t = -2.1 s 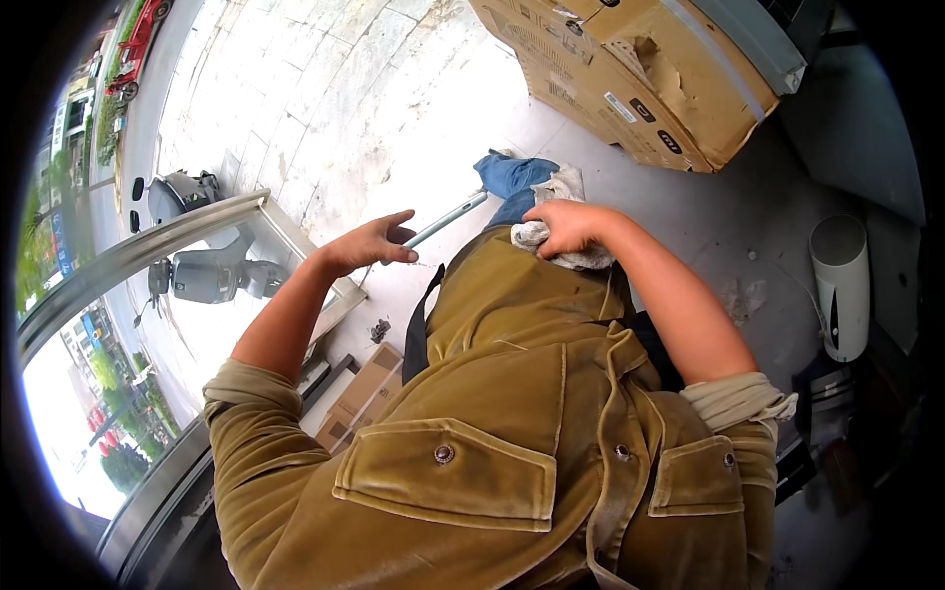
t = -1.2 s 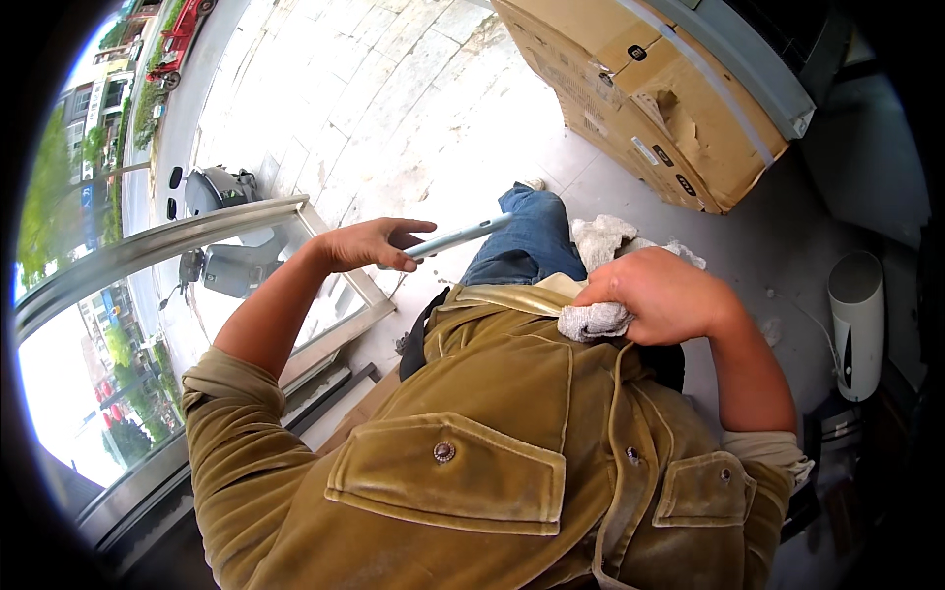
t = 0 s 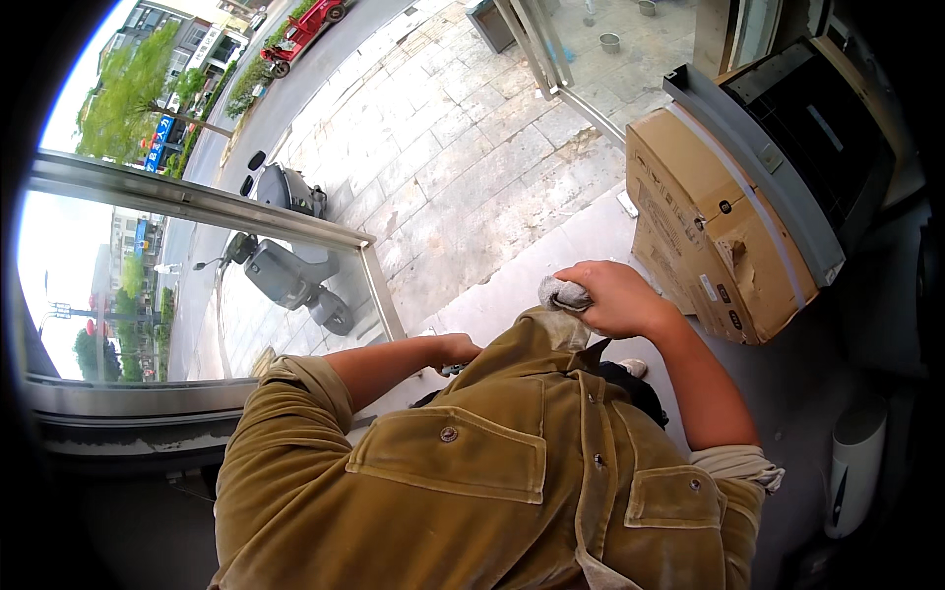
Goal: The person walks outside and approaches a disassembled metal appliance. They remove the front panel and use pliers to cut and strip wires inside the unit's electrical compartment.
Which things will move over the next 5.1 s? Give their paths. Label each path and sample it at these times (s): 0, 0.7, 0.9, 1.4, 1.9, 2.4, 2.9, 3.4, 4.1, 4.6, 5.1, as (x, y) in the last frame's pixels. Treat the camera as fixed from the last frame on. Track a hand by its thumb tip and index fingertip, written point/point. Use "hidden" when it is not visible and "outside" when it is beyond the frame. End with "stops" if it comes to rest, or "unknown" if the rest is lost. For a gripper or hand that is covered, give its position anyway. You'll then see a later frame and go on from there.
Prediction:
grey-white cleaning rag: (564, 299) (515, 206) (508, 168) (490, 94) (491, 65) (494, 36) (529, 16) (606, 32) outside outside outside
left hand: (494, 359)/(472, 369) (430, 293)/(436, 286) (432, 262)/(438, 255) (426, 185)/(425, 177) (418, 160)/(419, 158) (410, 93)/(414, 97) (396, 62)/(397, 68) outside outside outside outside
right hand: (584, 305)/(559, 280) (442, 171)/(441, 159) (439, 125)/(441, 117) (429, 58)/(430, 52) (439, 36)/(443, 35) (464, 2)/(467, 3) outside outside/(593, 2) outside outside outside

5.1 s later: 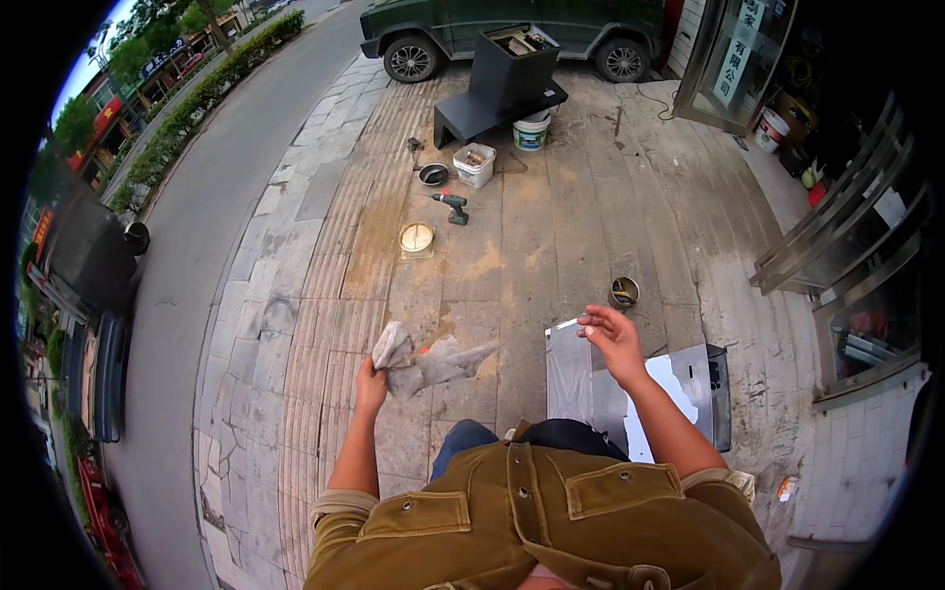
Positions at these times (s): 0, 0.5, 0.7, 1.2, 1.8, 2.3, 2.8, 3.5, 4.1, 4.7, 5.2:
grey-white cleaning rag: (421, 361) (370, 286) (400, 196) (432, 156) (454, 105) (469, 105) (469, 105) (469, 105) (469, 105) hidden hidden
left hand: (382, 369)/(381, 353) (362, 252)/(361, 248) (401, 177)/(402, 171) (434, 111)/(432, 107) (454, 78)/(454, 76) (458, 89)/(448, 95) (494, 153)/(489, 165) (552, 170)/(551, 181) (621, 205)/(624, 217) (611, 281)/(614, 292) (623, 340)/(625, 338)
right hand: (588, 330)/(587, 309) (571, 183)/(576, 177) (584, 165)/(588, 164) (579, 88)/(580, 88) (574, 66)/(577, 69) (565, 58)/(566, 64) (544, 52)/(549, 66) (542, 58)/(545, 66) (505, 87)/(508, 93) (425, 138)/(430, 143) (347, 441)/(341, 444)

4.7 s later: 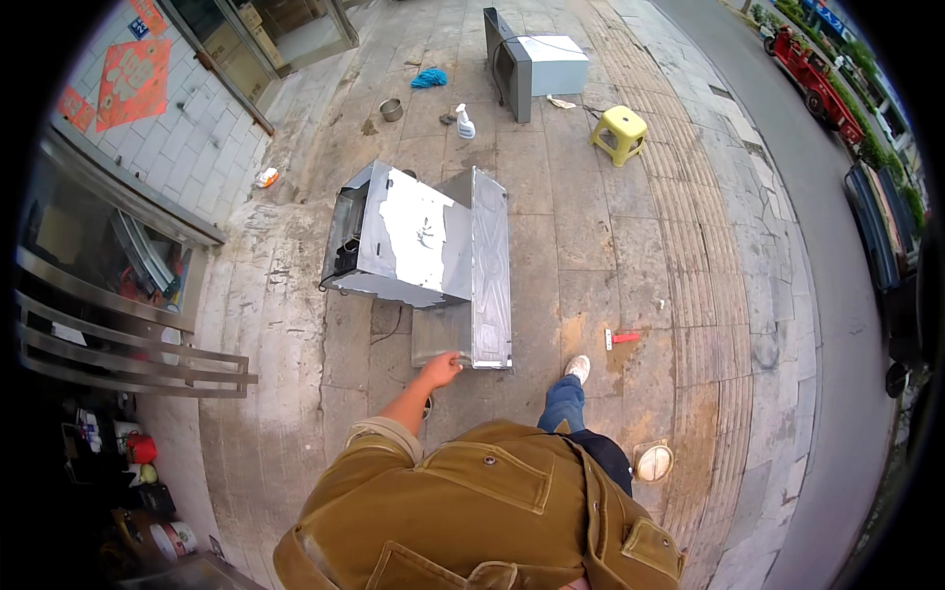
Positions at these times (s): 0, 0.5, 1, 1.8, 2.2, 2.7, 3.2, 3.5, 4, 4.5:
putty knife with yellow handle: (412, 63) (412, 63) (412, 63) (412, 63) (412, 63) (412, 63) (411, 66) (410, 56) (409, 32) (491, 23)
left hand: (460, 366)/(456, 356) (450, 302)/(447, 306) (468, 96)/(464, 99) (411, 80)/(409, 84) (398, 30)/(398, 31) (418, 54)/(417, 55) (421, 66)/(418, 68) (413, 58)/(412, 58) (425, 28)/(421, 34) (492, 21)/(503, 29)
right hand: (692, 541)/(680, 544) (704, 160)/(705, 165) (679, 140)/(680, 146) outside/(527, 1) (522, 18)/(531, 20) (515, 3)/(524, 7) (508, 3)/(517, 6) outside outside (392, 12)/(391, 16)

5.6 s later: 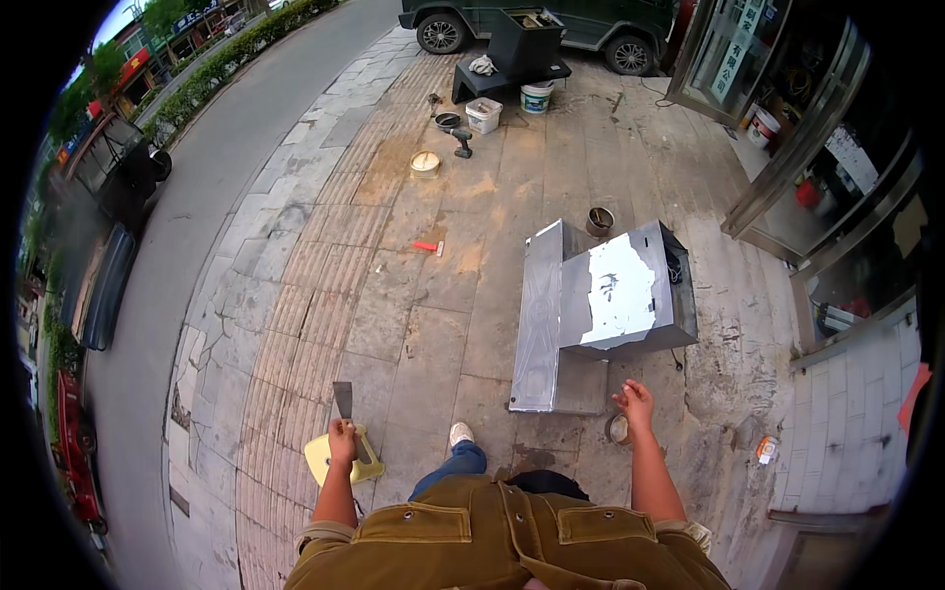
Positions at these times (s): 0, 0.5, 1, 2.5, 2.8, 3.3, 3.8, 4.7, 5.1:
putty knife with yellow handle: (344, 406) (411, 201) (387, 152) (519, 18) stops
black metal cover panel: (537, 50) (537, 50) (537, 50) (537, 50) (537, 50) (555, 49) stops
left hand: (350, 425)/(346, 421) (407, 221)/(408, 222) (385, 169)/(384, 169) (512, 23)/(517, 22) (511, 23)/(516, 22) (516, 26)/(520, 26) stops
right hand: (626, 386)/(627, 382) (654, 352)/(654, 355) (544, 109)/(543, 112) (563, 35)/(564, 40) (550, 30)/(552, 37) stops

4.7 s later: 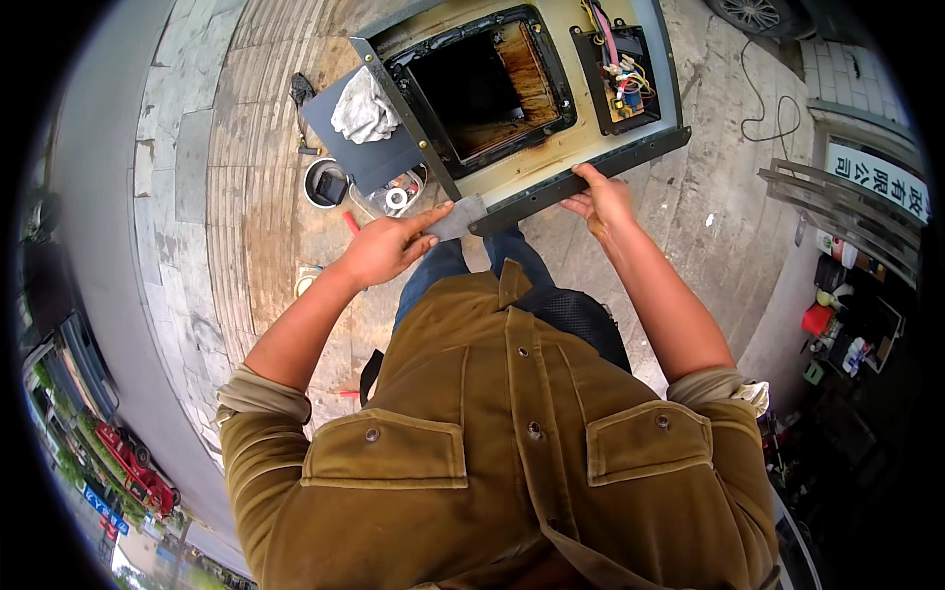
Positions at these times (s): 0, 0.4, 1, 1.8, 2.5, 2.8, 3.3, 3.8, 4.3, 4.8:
putty knife with yellow handle: (455, 220) (459, 218) (450, 252) (596, 273) (590, 200) (612, 236) (648, 232) (567, 262) (467, 291) (470, 338)
black metal cover panel: (580, 178) (572, 195) (558, 221) (671, 262) (686, 155) (683, 153) (678, 148) stops
left hand: (432, 242)/(450, 205) (438, 245)/(451, 207) (433, 277)/(436, 238) (587, 291)/(588, 264) (591, 214)/(584, 192) (618, 249)/(606, 232) (652, 243)/(643, 226) (579, 278)/(566, 276) (486, 299)/(476, 294) (487, 346)/(473, 343)
right hand: (578, 164)/(576, 170) (579, 196)/(575, 202) (614, 262)/(606, 257) (703, 293)/(698, 290) (729, 175)/(725, 175) (733, 175)/(731, 176) (729, 189)/(731, 189) (736, 208)/(736, 202) (708, 169)/(704, 153) (667, 147)/(663, 134)

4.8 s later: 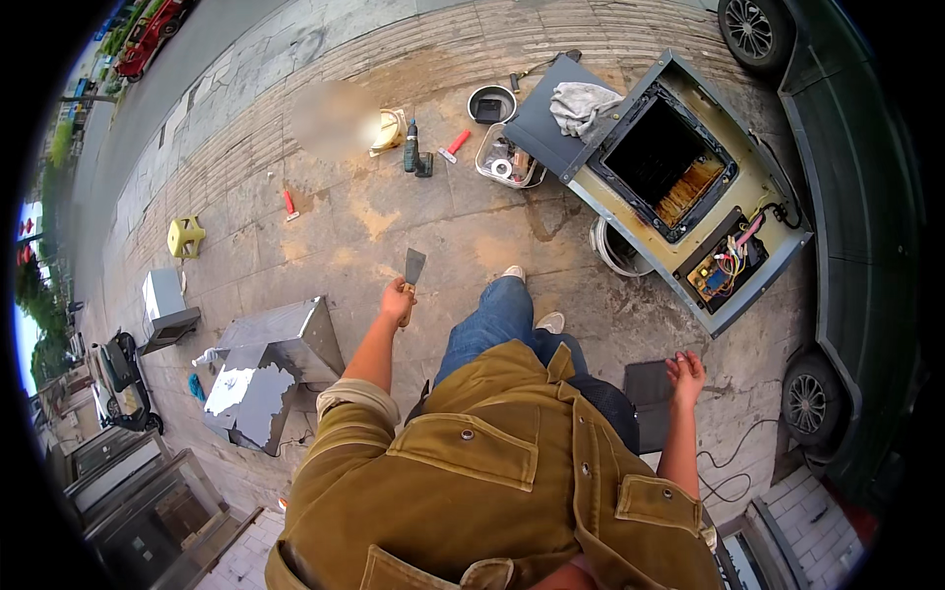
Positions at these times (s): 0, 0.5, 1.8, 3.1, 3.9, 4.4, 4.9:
putty knife with yellow handle: (412, 273) (385, 249) hidden hidden hidden hidden hidden
left hand: (411, 292)/(408, 279) (373, 260)/(368, 253) (320, 395)/(324, 394) (175, 347)/(178, 348) (146, 276)/(147, 275) (179, 258)/(182, 258) (185, 261)/(187, 263)
right hand: (680, 357)/(686, 351) (633, 317)/(641, 312) (344, 175)/(351, 169) (145, 308)/(146, 310) (151, 204)/(153, 198) (155, 266)/(158, 264) (159, 278)/(161, 278)

